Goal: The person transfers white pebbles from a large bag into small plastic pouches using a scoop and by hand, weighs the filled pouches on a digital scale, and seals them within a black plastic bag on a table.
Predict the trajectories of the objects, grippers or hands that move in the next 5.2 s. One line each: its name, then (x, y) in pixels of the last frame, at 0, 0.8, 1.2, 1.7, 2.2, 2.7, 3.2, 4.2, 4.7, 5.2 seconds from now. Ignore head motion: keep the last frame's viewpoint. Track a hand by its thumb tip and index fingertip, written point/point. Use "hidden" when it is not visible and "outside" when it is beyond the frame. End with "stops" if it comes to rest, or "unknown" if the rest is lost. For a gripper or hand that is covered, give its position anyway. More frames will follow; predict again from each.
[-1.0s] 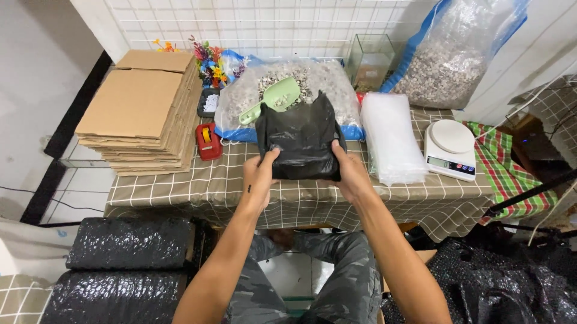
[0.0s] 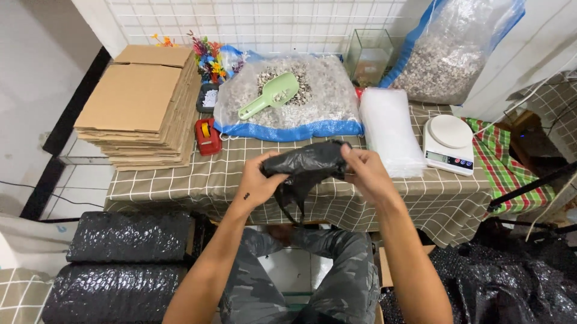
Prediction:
black plastic bag: (305, 166) (295, 169) (293, 168) (295, 173) (296, 176) (298, 172) (295, 163) (296, 168) (295, 165) (298, 160)
left hand: (293, 172)/(291, 162) (273, 160)/(262, 170) (264, 165)/(251, 149) (278, 163)/(274, 141) (282, 168)/(269, 167) (279, 163)/(282, 147) (272, 158)/(280, 147) (276, 155)/(278, 148) (271, 160)/(275, 152) (278, 160)/(281, 144)
right hand: (338, 142)/(338, 166) (310, 163)/(314, 151) (319, 166)/(319, 148) (309, 169)/(306, 151) (316, 164)/(318, 161) (311, 159)/(305, 137) (317, 157)/(315, 148) (315, 157)/(312, 146) (318, 159)/(317, 151) (318, 155)/(315, 144)

